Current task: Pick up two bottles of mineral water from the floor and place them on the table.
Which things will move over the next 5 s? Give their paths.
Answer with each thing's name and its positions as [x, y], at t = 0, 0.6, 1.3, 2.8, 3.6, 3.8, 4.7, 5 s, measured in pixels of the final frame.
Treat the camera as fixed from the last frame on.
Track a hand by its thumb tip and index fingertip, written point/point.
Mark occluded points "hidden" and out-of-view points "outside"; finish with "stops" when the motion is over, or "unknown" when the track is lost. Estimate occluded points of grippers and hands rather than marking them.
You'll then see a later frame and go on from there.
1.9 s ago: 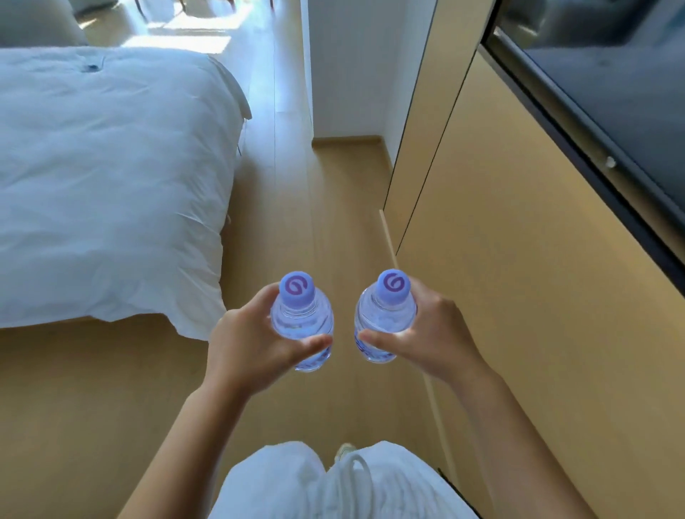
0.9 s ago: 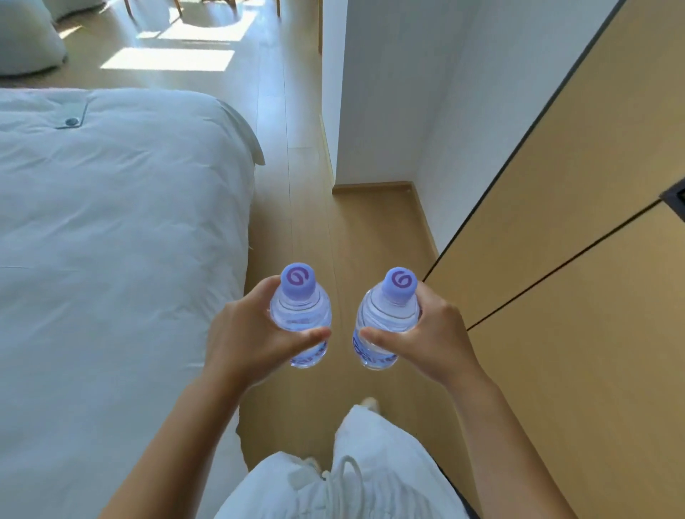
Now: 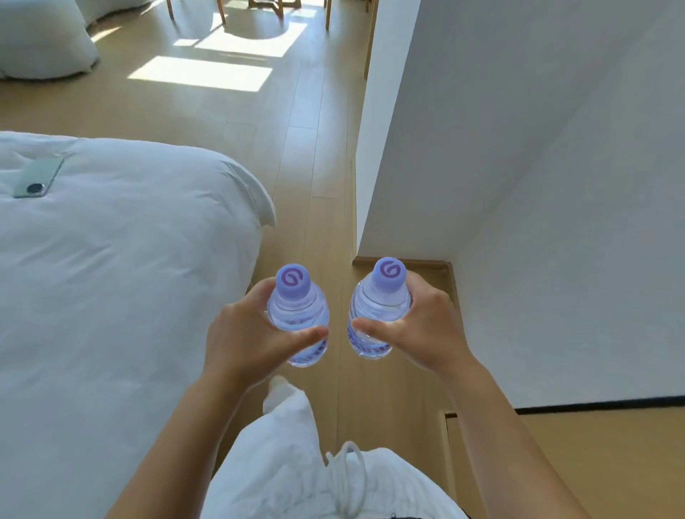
clear water bottle with purple cap: [298, 315] [267, 99] outside outside outside outside outside outside
clear water bottle with purple cap: [379, 307] [323, 103] [331, 4] outside outside outside outside outside
left hand: [326, 331]/[300, 288] [281, 97]/[267, 84] outside outside outside outside outside outside
right hand: [351, 319]/[374, 287] [304, 102]/[324, 92] outside outside outside outside outside outside

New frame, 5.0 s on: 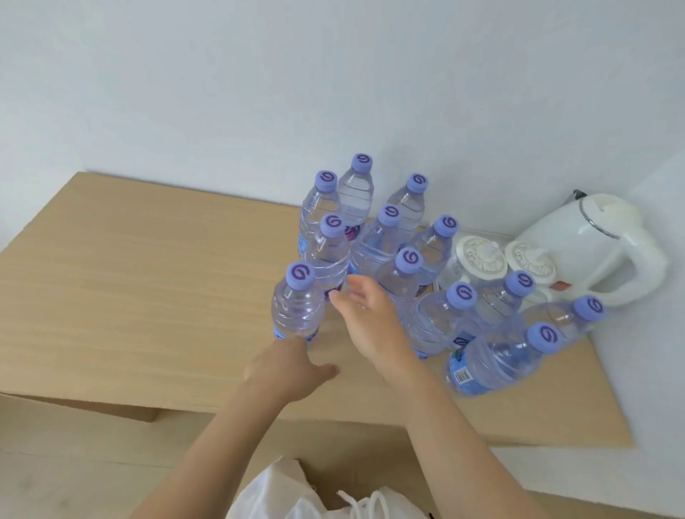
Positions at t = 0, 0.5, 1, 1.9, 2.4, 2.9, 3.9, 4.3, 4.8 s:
left hand: [336, 362]/[304, 354] [573, 487]/[539, 442] outside outside outside outside outside outside outside
right hand: [330, 293]/[333, 283] [595, 488]/[587, 452] outside outside outside outside outside outside outside

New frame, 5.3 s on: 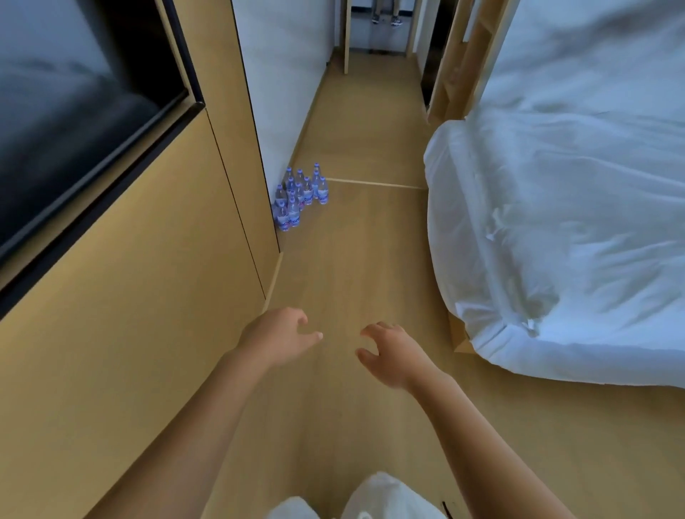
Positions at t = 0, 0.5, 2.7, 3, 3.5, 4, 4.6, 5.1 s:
clear water bottle with purple cap: hidden [273, 211] [273, 211] [273, 211] [273, 212] [280, 174] [289, 127] [332, 148]
clear water bottle with purple cap: [283, 217] [283, 217] [283, 217] [283, 217] [285, 216] [294, 171] [300, 115] [321, 132]
left hand: [321, 328]/[304, 316] [344, 198]/[330, 200] [276, 199]/[277, 208] [273, 202]/[277, 210] [274, 203]/[273, 211] [285, 167]/[278, 169] [297, 113]/[286, 122] [336, 127]/[328, 144]
right hand: [357, 345]/[360, 326] [370, 210]/[370, 206] [286, 207]/[287, 203] [283, 215]/[283, 208] [285, 212]/[283, 208] [292, 167]/[291, 164] [298, 111]/[294, 103] [321, 123]/[314, 118]

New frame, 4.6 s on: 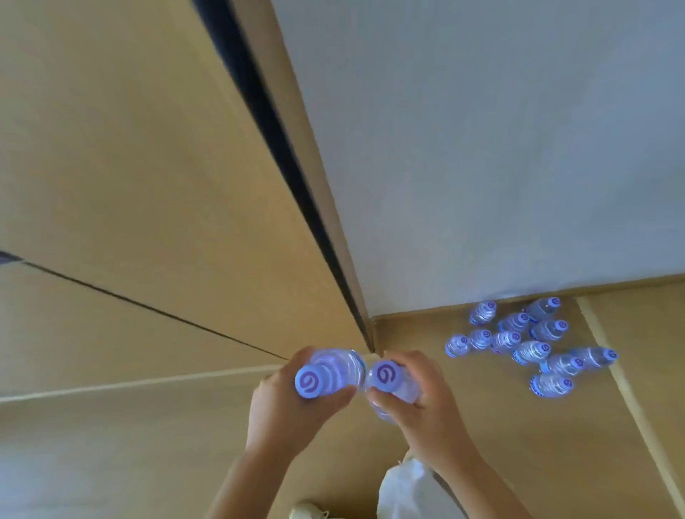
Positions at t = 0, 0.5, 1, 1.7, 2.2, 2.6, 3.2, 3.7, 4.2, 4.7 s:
clear water bottle with purple cap: [330, 372] outside outside outside outside outside outside outside outside outside
clear water bottle with purple cap: [392, 387] outside outside outside outside outside outside outside outside outside
left hand: [351, 390]/[331, 360] outside outside outside outside outside outside outside outside outside
right hand: [366, 391]/[378, 372] outside outside outside outside outside outside outside outside outside

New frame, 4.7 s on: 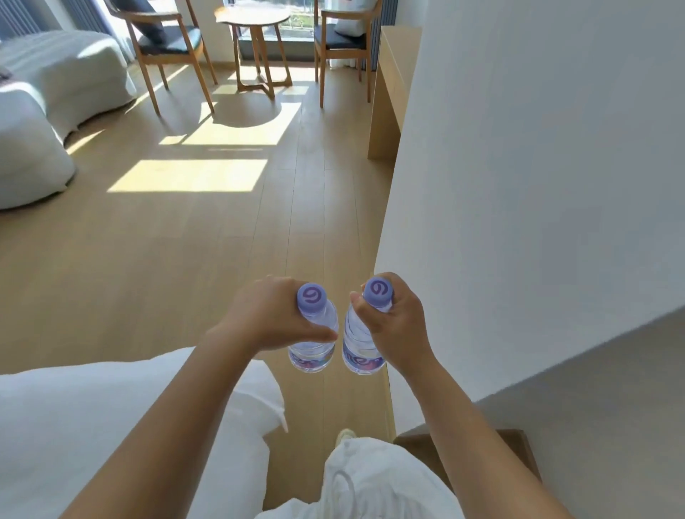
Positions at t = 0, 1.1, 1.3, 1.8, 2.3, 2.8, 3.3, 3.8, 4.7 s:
clear water bottle with purple cap: [311, 327] [287, 84] [301, 74] [360, 28] [397, 19] [417, 27] [416, 29] [416, 30] hidden
clear water bottle with purple cap: [366, 326] [315, 102] [328, 89] [383, 45] [421, 32] [440, 27] [439, 31] [439, 31] hidden
left hand: [335, 333]/[316, 311] [295, 84]/[288, 84] [311, 78]/[300, 70] [365, 28]/[361, 29] [402, 22]/[397, 18] [418, 29]/[420, 27] [417, 28]/[420, 32] [405, 54]/[409, 54] [328, 128]/[340, 141]
right hand: [354, 293]/[366, 295] [312, 78]/[317, 73] [326, 65]/[332, 64] [384, 21]/[389, 25] [426, 9]/[426, 13] [441, 13]/[439, 10] [442, 6]/[447, 11] [411, 39]/[419, 41] [299, 144]/[295, 146]

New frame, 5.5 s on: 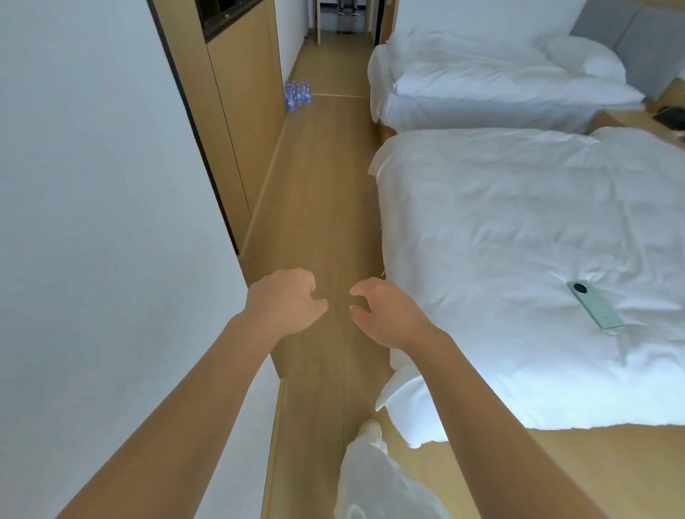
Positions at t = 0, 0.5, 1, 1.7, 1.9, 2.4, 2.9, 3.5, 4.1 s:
left hand: [321, 296]/[308, 290] [332, 194]/[323, 196] [330, 145]/[332, 155] [315, 95]/[319, 101] [323, 87]/[326, 93] [333, 58]/[334, 64] [318, 48]/[317, 51] [314, 35]/[312, 38] [318, 22]/[316, 25]
right hand: [356, 304]/[358, 298] [365, 201]/[360, 195] [364, 158]/[360, 157] [343, 104]/[343, 104] [348, 95]/[348, 95] [358, 60]/[357, 61] [340, 46]/[340, 47] [335, 36]/[335, 37] [334, 25]/[333, 27]

